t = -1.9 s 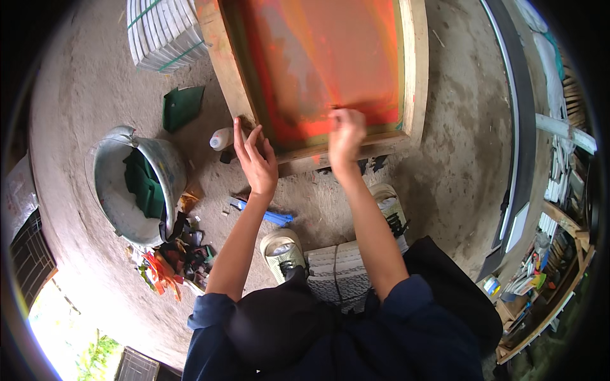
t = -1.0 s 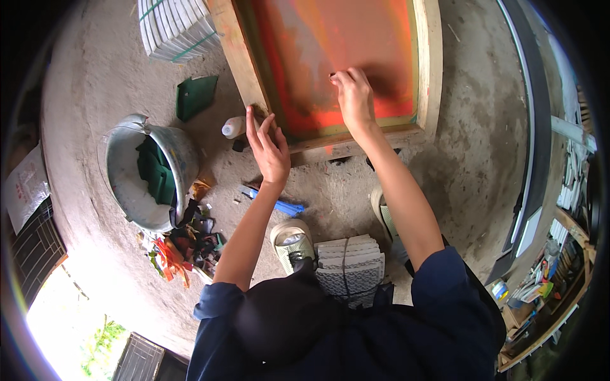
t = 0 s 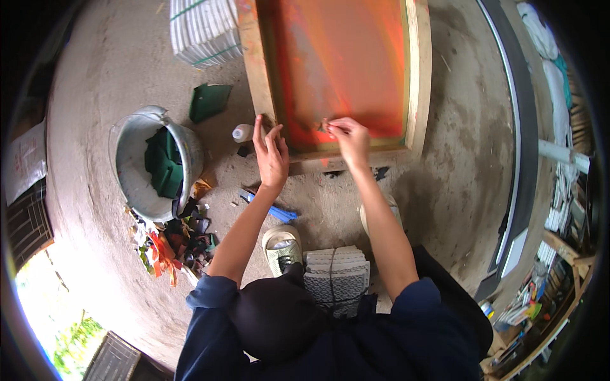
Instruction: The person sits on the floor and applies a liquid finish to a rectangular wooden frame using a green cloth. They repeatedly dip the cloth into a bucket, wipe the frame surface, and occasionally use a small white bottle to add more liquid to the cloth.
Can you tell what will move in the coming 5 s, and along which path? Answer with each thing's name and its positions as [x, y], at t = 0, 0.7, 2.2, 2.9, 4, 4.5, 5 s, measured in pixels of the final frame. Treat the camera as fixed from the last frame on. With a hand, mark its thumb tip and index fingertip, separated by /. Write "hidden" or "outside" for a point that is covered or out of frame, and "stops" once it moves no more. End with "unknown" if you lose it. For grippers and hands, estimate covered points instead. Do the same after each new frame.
orange-stained brown rag scrap: [326, 126] [236, 168] [332, 129] [339, 123] [332, 130] [355, 133] [356, 130]
small white bottle: [243, 133] [243, 133] [318, 137] [314, 127] [249, 147] stops
left hand: [281, 139]/[279, 125] [233, 184]/[229, 180] [318, 152]/[311, 130] [313, 139]/[307, 122] [259, 147]/[239, 137] [278, 144]/[251, 133] [280, 144]/[255, 136]
right hand: [329, 127]/[329, 124] [240, 166]/[235, 158] [343, 128]/[334, 121] [349, 121]/[341, 114] [338, 142]/[329, 134] [350, 142]/[358, 124] [351, 139]/[370, 122]

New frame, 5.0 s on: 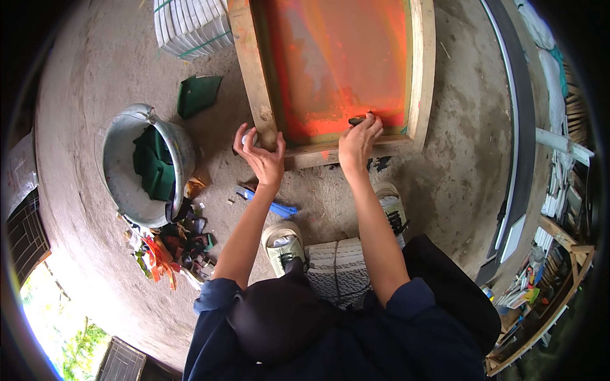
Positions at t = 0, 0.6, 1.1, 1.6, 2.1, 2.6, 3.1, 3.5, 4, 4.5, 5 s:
orange-stained brown rag scrap: [357, 120] [345, 119] [345, 119] [341, 119] [341, 117] [338, 120] [371, 114] [366, 117] [326, 121] [395, 110] [369, 120]
right hand: [352, 129]/[372, 111] [354, 128]/[374, 114] [358, 126]/[378, 112] [344, 126]/[351, 113] [348, 121]/[344, 118] [343, 124]/[339, 119] [377, 114]/[375, 112] [356, 120]/[359, 114] [329, 127]/[323, 123] [394, 113]/[389, 109] [365, 124]/[365, 120]

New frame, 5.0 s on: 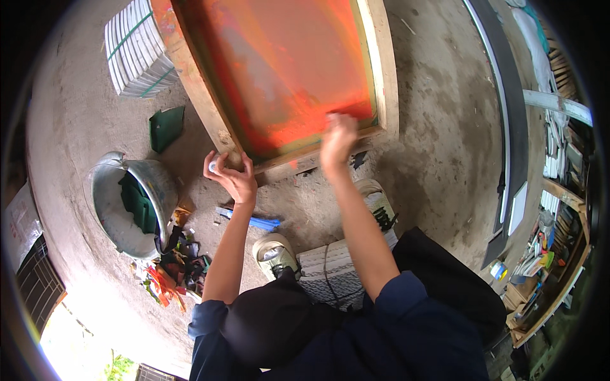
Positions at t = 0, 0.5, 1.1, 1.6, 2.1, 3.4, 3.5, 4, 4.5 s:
orange-stained brown rag scrap: [333, 116] [270, 134] [316, 123] [283, 137] [292, 133] [323, 117] [323, 117] [291, 125] [266, 127]
right hand: [329, 122]/[328, 118] [273, 139]/[269, 136] [318, 132]/[312, 125] [286, 141]/[282, 137] [298, 134]/[293, 132] [325, 123]/[322, 116] [326, 125]/[323, 121] [296, 134]/[290, 132] [279, 126]/[273, 114]

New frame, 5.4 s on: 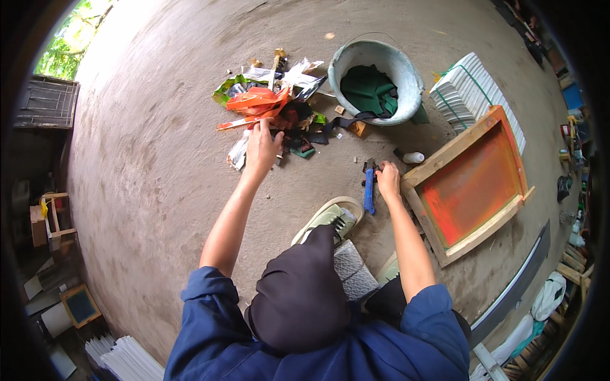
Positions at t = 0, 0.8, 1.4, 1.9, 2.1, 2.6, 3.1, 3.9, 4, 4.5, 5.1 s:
dark rag scrap: [377, 170] [463, 238] [454, 239] [452, 239] [451, 237] [447, 238] [438, 198] [447, 205] [447, 200] [468, 188] [479, 136]
left hand: [280, 133]/[270, 120] [405, 198]/[410, 191] [416, 197]/[429, 192] [415, 192]/[424, 184] [417, 190]/[424, 181] [415, 185]/[423, 177] [414, 183]/[423, 177] [412, 188]/[418, 179] [413, 189]/[418, 179] [417, 189]/[424, 181] [472, 132]/[467, 116]
right hand: [377, 170]/[381, 165] [469, 239]/[470, 236] [447, 242]/[453, 239] [434, 230]/[450, 237] [432, 228]/[449, 234] [443, 240]/[448, 236] [434, 199]/[441, 198] [440, 209]/[447, 205] [440, 202]/[447, 199] [466, 189]/[466, 186] [476, 138]/[475, 128]

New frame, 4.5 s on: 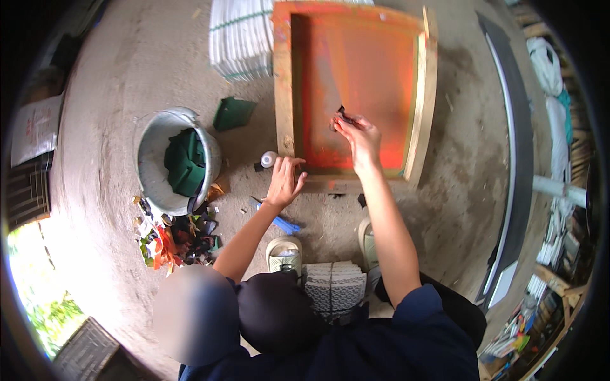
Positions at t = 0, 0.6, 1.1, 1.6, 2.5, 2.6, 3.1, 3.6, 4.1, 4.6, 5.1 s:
dark rag scrap: [340, 117] [214, 143] hidden hidden hidden hidden hidden hidden hidden hidden hidden
blue utility knife: [280, 222] [280, 222] [280, 222] [280, 222] [280, 222] [273, 211] [275, 209] [217, 311] [206, 319] [198, 282] [243, 230]
large green cloth: [185, 162] [185, 162] [185, 162] [202, 150] [176, 238] [194, 245] [231, 233] [216, 200] [222, 213] [231, 192] [209, 190]
left hand: [305, 172]/[303, 160] [202, 160]/[194, 136] [156, 264]/[140, 261] [183, 217]/[185, 218] [162, 265]/[145, 257] [182, 271]/[172, 259] [211, 242]/[203, 238] [181, 264]/[173, 247] [196, 278]/[176, 255] [199, 268]/[187, 246] [165, 262]/[142, 238]
right hand: [342, 118]/[340, 114] [225, 139]/[217, 125] [175, 167]/[172, 165] [192, 161]/[191, 151] [232, 193]/[238, 184] [267, 206]/[271, 192] [267, 201]/[272, 199] [238, 275]/[234, 263] [225, 273]/[220, 268] [230, 245]/[217, 239] [262, 207]/[252, 199]

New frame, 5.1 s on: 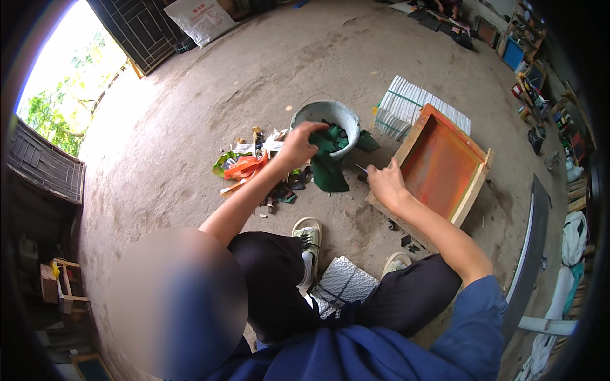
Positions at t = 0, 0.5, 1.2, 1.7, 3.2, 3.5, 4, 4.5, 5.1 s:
blue utility knife: [369, 173] [360, 217] [354, 211] stops
large green cloth: [327, 165] [324, 139] stops
small green cloth piece: hidden [314, 86] [402, 155] [431, 181] [386, 198] [386, 203] [388, 204] [406, 212] [422, 183]
left hand: [314, 148]/[326, 125] [313, 109]/[318, 83] [401, 156]/[400, 142] [375, 208]/[370, 198] [377, 209]/[369, 202] [377, 209]/[369, 202] [377, 210]/[370, 202] [377, 209]/[370, 201] [388, 189]/[386, 185]
right hand: [376, 179]/[374, 172] [354, 212]/[357, 209] [410, 152]/[402, 153] [432, 183]/[434, 179] [396, 210]/[388, 201] [397, 215]/[388, 205] [396, 218]/[391, 205] [419, 219]/[410, 214] [428, 179]/[420, 178]

